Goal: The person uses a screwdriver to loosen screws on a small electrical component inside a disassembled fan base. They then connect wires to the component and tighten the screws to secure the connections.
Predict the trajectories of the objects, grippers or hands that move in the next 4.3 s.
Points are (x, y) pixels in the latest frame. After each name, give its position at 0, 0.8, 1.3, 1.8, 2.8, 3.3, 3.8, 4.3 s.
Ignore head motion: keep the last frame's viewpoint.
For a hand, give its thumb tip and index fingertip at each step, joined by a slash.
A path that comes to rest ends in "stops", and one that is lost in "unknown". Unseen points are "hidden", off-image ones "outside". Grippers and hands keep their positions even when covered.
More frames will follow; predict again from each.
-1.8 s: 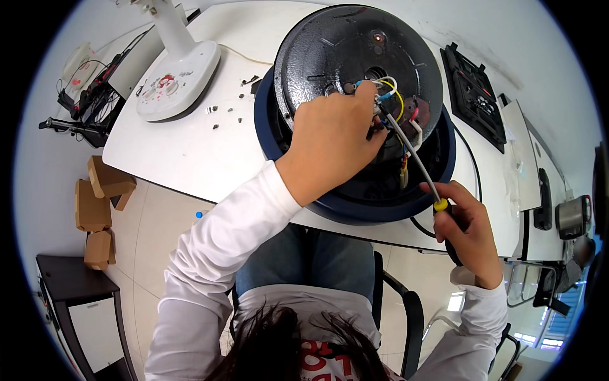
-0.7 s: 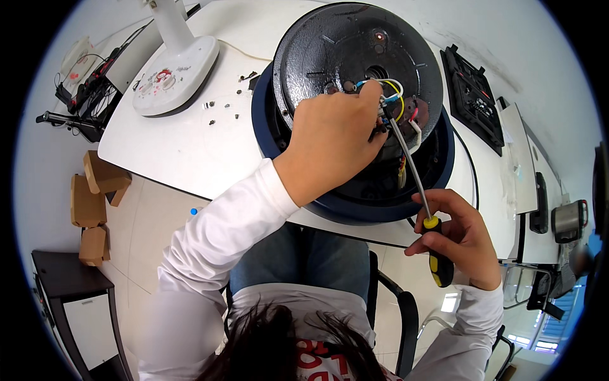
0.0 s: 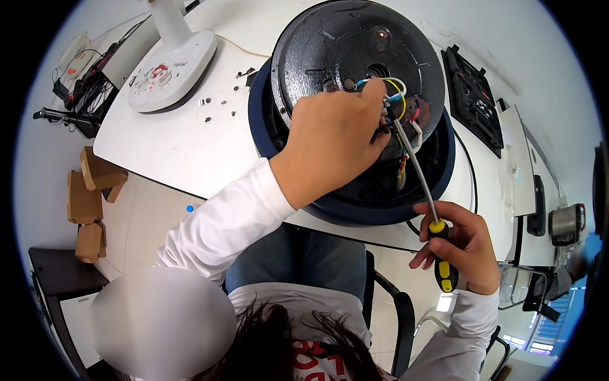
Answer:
black and yellow screwdriver: (433, 212) (435, 211) (446, 205) (440, 201) (427, 208) (433, 203) (432, 210) (438, 206)
right hand: (427, 244)/(418, 199) (424, 273)/(423, 213) (460, 248)/(438, 200) (467, 233)/(438, 194) (443, 258)/(420, 226) (425, 261)/(432, 212) (443, 257)/(430, 223) (464, 239)/(448, 212)

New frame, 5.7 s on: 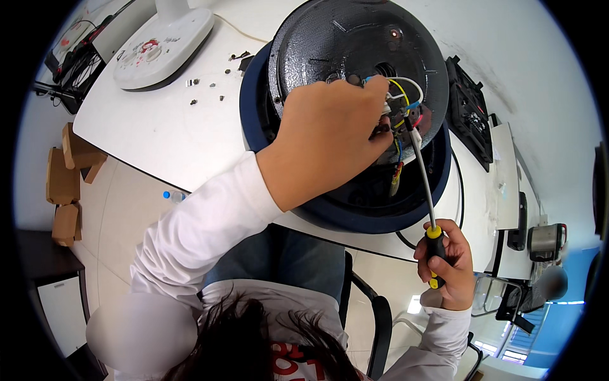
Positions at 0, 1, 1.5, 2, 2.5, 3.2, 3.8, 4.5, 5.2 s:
black and yellow screwdriver: (431, 215) (423, 223) (429, 222) (454, 236) (447, 240) (457, 233) (417, 244) (380, 232) (412, 240)
small metal thermostat switch: (384, 111) (390, 88) (385, 85) (382, 82) (380, 82) (377, 83) (365, 101) (347, 130) (347, 130)
small metal screw: hidden hidden (411, 122) (454, 170) (442, 184) (452, 174) (379, 147) (281, 120) (203, 106)
left hand: (378, 122)/(375, 99) (377, 108)/(423, 115) (377, 123)/(413, 110) (368, 115)/(404, 105) (369, 113)/(401, 102) (369, 119)/(399, 104) (372, 163)/(393, 126) (220, 120)/(215, 113) (198, 118)/(195, 106)
right hand: (428, 260)/(428, 220) (421, 262)/(418, 230) (427, 262)/(421, 230) (453, 261)/(448, 243) (450, 256)/(445, 243) (454, 255)/(461, 238) (429, 291)/(422, 252) (395, 279)/(386, 240) (421, 280)/(414, 245)

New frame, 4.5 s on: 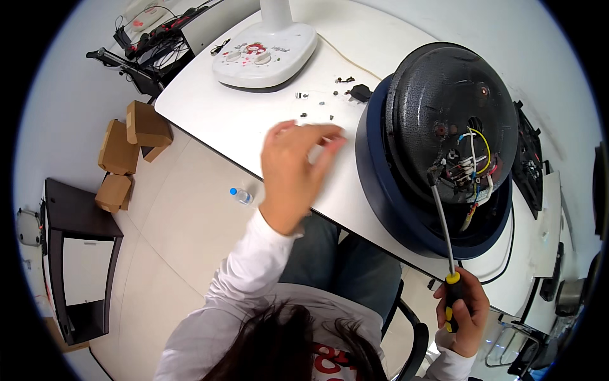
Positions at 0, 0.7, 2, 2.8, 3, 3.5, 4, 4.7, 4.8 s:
black and yellow screwdriver: (450, 259) (471, 270) (516, 283) (474, 249) (472, 247) (470, 243) (467, 246) (462, 252) (461, 253)
small metal thermostat switch: (461, 171) (461, 171) (466, 164) (460, 150) (458, 150) (456, 150) (449, 155) (444, 158) (444, 158)
small metal screw: (391, 152) (309, 122) (317, 122) stops
white wire with blue ring terminal: hidden hidden (459, 151) (443, 140) (442, 141) (442, 145) (439, 151) (436, 155) (436, 156)
left hand: (340, 141)/(336, 134) (305, 131)/(304, 120) (442, 171)/(452, 130) (446, 155)/(441, 128) (445, 157)/(440, 128) (445, 160)/(442, 128) (440, 162)/(437, 136) (437, 165)/(440, 135) (437, 166)/(440, 136)
right hand: (456, 299)/(452, 268) (473, 304)/(470, 275) (512, 335)/(532, 319) (494, 302)/(502, 288) (492, 301)/(500, 285) (490, 297)/(499, 281) (487, 299)/(496, 283) (487, 303)/(493, 287) (487, 304)/(493, 287)

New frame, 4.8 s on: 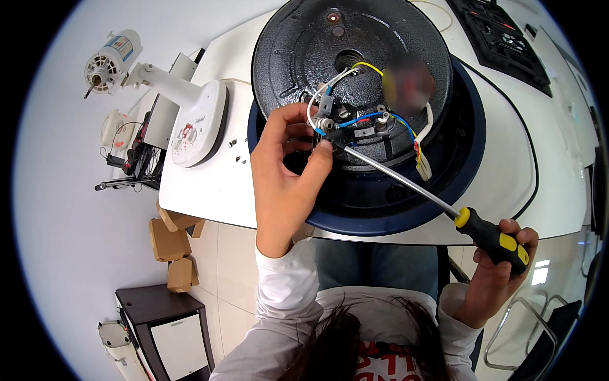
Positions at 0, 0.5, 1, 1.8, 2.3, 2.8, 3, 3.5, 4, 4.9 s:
black and yellow screwdriver: (447, 207) (446, 205) (442, 210) (440, 210) (448, 215) (457, 205) (447, 213) (438, 210) (468, 209) (436, 208)
white wire with blue ring terminal: (320, 131) (318, 128) (321, 131) (300, 129) (303, 124) (302, 121) (300, 120) stops
left hand: (326, 142)/(313, 110) (316, 138)/(309, 106) (314, 121)/(310, 108) (294, 120)/(294, 106) (310, 120)/(312, 113) (324, 122)/(333, 120) (321, 120)/(333, 123) stops
right hand: (502, 267)/(518, 229) (500, 265)/(516, 227) (496, 265)/(511, 226) (499, 261)/(510, 227) (505, 264)/(514, 230) (513, 258)/(520, 228) (507, 262)/(515, 227) (498, 260)/(504, 229) (507, 281)/(522, 252) (475, 286)/(504, 253)

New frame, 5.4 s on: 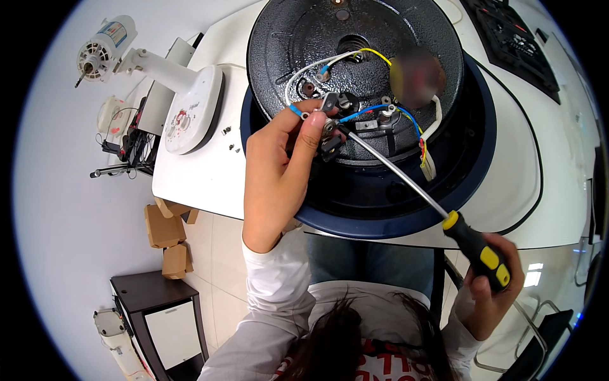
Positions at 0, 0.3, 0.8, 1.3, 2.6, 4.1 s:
black and yellow screwdriver: (438, 208) (432, 214) (443, 208) (451, 201) (448, 196) (448, 201)
small metal thermostat switch: (329, 130) (335, 129) (344, 126) (341, 126) (335, 122) (331, 123)
white wire with blue ring terminal: (295, 110) (303, 109) (321, 110) (315, 108) (308, 105) (302, 106)
right hand: (480, 279)/(487, 234) (501, 254)/(436, 261) (488, 258)/(453, 247) (474, 257)/(484, 221) (487, 248)/(479, 216) (469, 256)/(475, 215)

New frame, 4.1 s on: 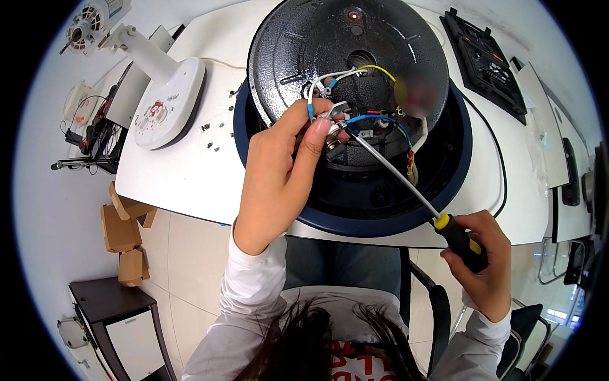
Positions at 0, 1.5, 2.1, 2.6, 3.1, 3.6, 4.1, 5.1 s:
black and yellow screwdriver: (429, 207) (429, 210) (434, 209) (437, 208) (445, 203) (452, 181) (452, 190) (453, 199)
right hand: (448, 253)/(454, 217) (458, 259)/(450, 221) (464, 244)/(453, 230) (457, 243)/(458, 218) (451, 241)/(464, 205) (471, 215)/(478, 183) (468, 222)/(469, 195) (454, 234)/(459, 206)

